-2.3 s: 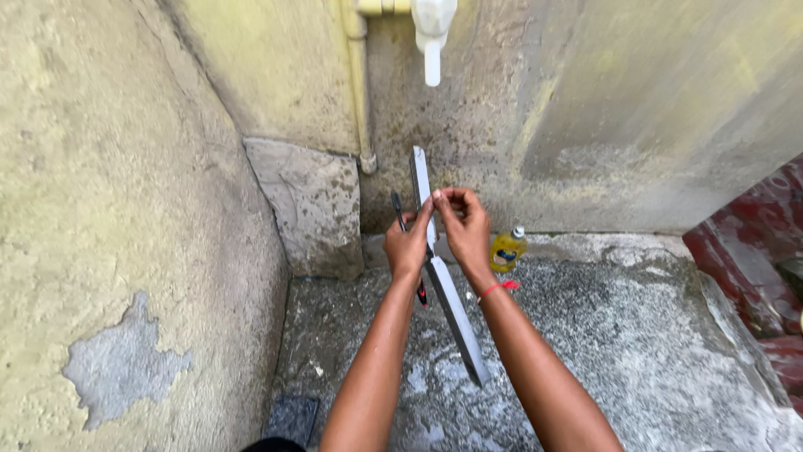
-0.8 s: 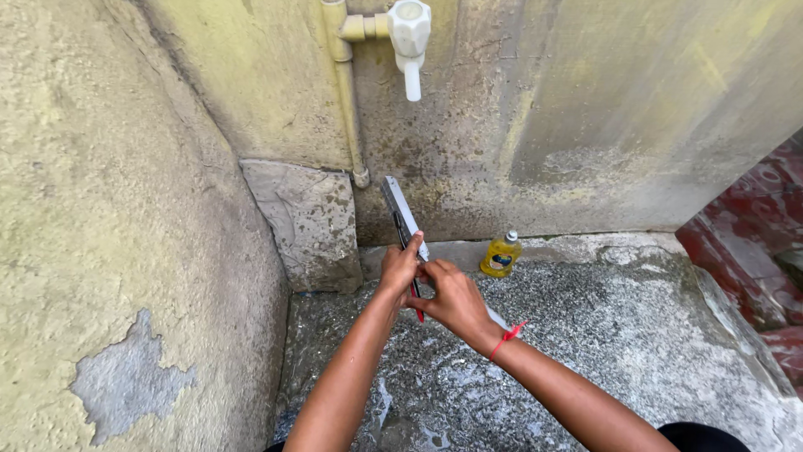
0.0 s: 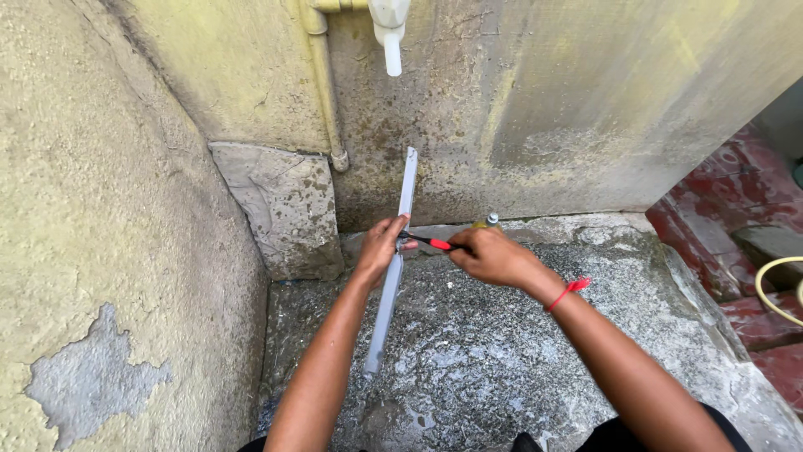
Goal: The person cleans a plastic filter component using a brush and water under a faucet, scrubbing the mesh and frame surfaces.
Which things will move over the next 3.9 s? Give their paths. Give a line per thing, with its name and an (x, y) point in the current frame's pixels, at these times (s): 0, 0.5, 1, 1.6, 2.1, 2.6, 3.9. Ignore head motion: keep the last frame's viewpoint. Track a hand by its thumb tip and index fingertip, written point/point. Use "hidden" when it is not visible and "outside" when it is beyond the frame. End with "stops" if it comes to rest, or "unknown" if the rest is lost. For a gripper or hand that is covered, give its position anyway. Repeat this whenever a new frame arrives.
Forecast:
grey hinged plastic filter: (398, 254) (402, 263) (405, 262) (402, 259) (394, 256) (404, 246) (399, 236)
red and black toothbrush: (438, 244) (461, 228) (456, 243) (457, 241) (455, 247) (438, 269) (445, 226)
left hand: (405, 214)/(409, 224) (413, 228)/(414, 238) (415, 234)/(422, 236) (407, 231)/(416, 236) (386, 221)/(397, 231) (390, 213)/(396, 220) (399, 227)/(402, 236)
right hand: (452, 253)/(450, 246) (477, 247)/(469, 222) (476, 257)/(459, 241) (475, 259)/(457, 237) (466, 266)/(458, 246) (427, 296)/(433, 281) (458, 246)/(443, 220)

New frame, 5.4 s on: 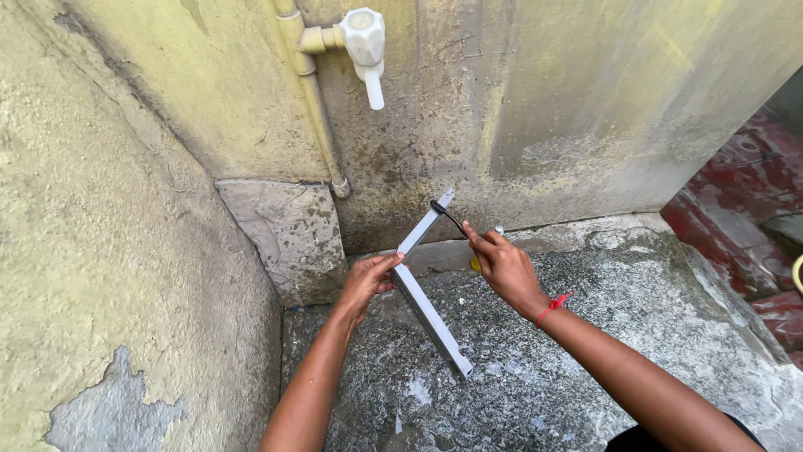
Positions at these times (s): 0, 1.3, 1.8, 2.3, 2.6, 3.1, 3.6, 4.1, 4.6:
grey hinged plastic filter: (399, 264) (381, 268) (379, 267) (381, 271) (384, 274) (381, 274) (385, 271) stops
red and black toothbrush: (465, 232) (454, 234) (448, 241) (457, 230) (468, 222) (484, 218) (445, 247) (437, 253) (481, 219)
left hand: (398, 258)/(402, 262) (380, 261)/(386, 263) (377, 259)/(383, 260) (382, 263)/(389, 265) (384, 267)/(390, 268) (380, 264)/(390, 266) (385, 262)/(395, 267) (382, 258)/(394, 263) (371, 253)/(396, 262)
right hand: (475, 249)/(460, 222) (465, 250)/(451, 227) (464, 256)/(445, 232) (473, 244)/(454, 222) (481, 238)/(465, 213) (489, 234)/(479, 206) (464, 271)/(442, 241) (462, 273)/(435, 246) (485, 234)/(486, 214)

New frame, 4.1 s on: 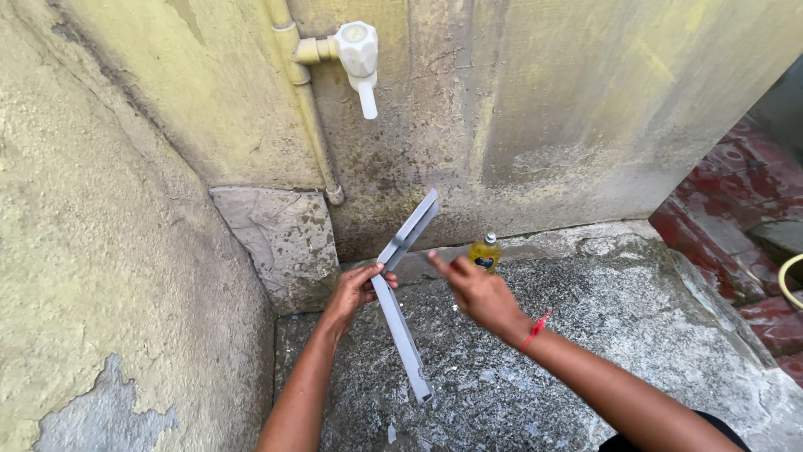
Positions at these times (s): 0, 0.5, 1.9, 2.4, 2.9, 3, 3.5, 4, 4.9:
grey hinged plastic filter: (378, 275) (378, 274) (405, 289) (397, 287) (397, 285) (392, 280) (387, 282) (388, 279) (395, 281)
red and black toothbrush: (432, 260) (474, 226) (447, 250) (440, 252) (433, 256) (431, 257) (437, 263) (417, 279) (447, 255)
left hand: (377, 264)/(389, 270) (366, 260)/(391, 268) (398, 270)/(402, 268) (403, 278)/(398, 271) (399, 275)/(408, 282) (394, 272)/(402, 278) (390, 272)/(397, 280) (387, 269)/(395, 275) (395, 271)/(403, 279)
right hand: (456, 280)/(430, 253) (479, 241)/(479, 221) (429, 261)/(437, 259) (419, 261)/(429, 263) (417, 265)/(424, 269) (421, 261)/(423, 266) (441, 272)/(432, 259) (427, 291)/(416, 271) (449, 265)/(447, 249)

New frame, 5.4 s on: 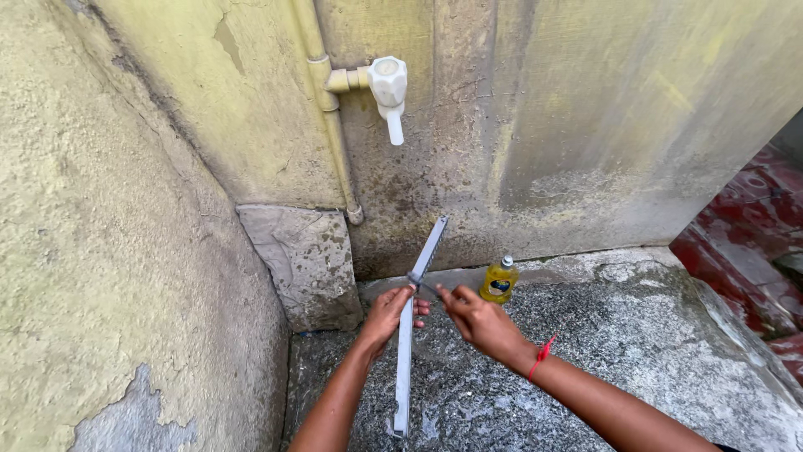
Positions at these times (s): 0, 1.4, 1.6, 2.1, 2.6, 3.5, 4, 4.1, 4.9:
red and black toothbrush: (442, 299) (478, 271) (480, 266) (477, 255) (464, 265) (496, 253) (482, 262) (484, 260) (488, 256)
right hand: (448, 311)/(438, 289) (480, 280)/(471, 272) (481, 276)/(477, 267) (478, 263)/(472, 253) (470, 279)/(462, 261) (495, 261)/(493, 248) (487, 275)/(478, 253) (491, 272)/(483, 252) (491, 265)/(484, 246)

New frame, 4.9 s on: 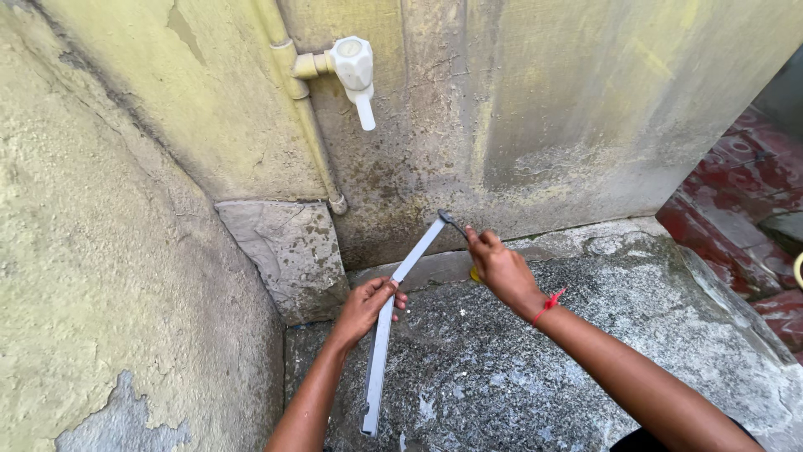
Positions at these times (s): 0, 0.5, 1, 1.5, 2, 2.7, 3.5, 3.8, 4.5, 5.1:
grey hinged plastic filter: (393, 289) (391, 291) (391, 288) (390, 285) (391, 285) (390, 286) (393, 286) (393, 285) (357, 264) (377, 276)
red and black toothbrush: (469, 239) (480, 233) (462, 245) (440, 263) (452, 247) (477, 230) (427, 275) (494, 224) (434, 304) (452, 282)
left hand: (391, 283)/(400, 286) (391, 285)/(399, 287) (391, 282)/(400, 287) (389, 279)/(398, 282) (389, 279)/(398, 283) (390, 281)/(399, 285) (394, 279)/(401, 280) (392, 280)/(403, 278) (349, 253)/(346, 259) (370, 263)/(352, 302)
right hand: (473, 247)/(466, 228) (487, 249)/(477, 220) (467, 256)/(456, 232) (444, 278)/(432, 254) (460, 260)/(450, 240) (477, 241)/(472, 223) (443, 280)/(426, 259) (491, 230)/(491, 217) (424, 323)/(425, 313) (451, 291)/(447, 289)

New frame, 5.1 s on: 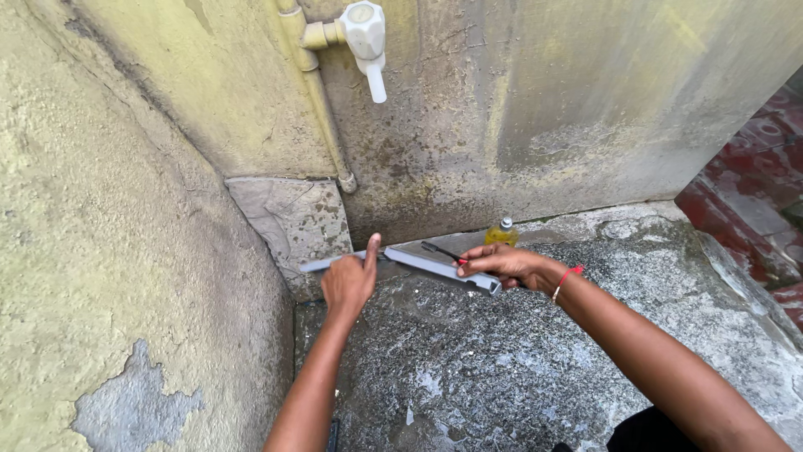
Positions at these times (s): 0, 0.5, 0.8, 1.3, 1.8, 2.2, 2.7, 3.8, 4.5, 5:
grey hinged plastic filter: (385, 254) (391, 282) (381, 269) (380, 274) (391, 269) stops
red and black toothbrush: (462, 261) (472, 262) (484, 220) (447, 234) (434, 260) (429, 266) (448, 239) (428, 269) (451, 245) (445, 262)
left hand: (379, 241)/(361, 279) (412, 282)/(415, 284) (381, 249)/(393, 272) (371, 246)/(390, 265) (385, 252)/(395, 260) (388, 249)/(399, 260) (392, 250)/(402, 265) stops
right hand: (461, 270)/(456, 268) (478, 282)/(463, 272) (466, 238)/(477, 226) (450, 244)/(446, 228) (440, 270)/(429, 255) (437, 274)/(425, 259) (451, 252)/(444, 245) (437, 279)/(423, 258) (455, 257)/(443, 244) (452, 266)/(440, 247)

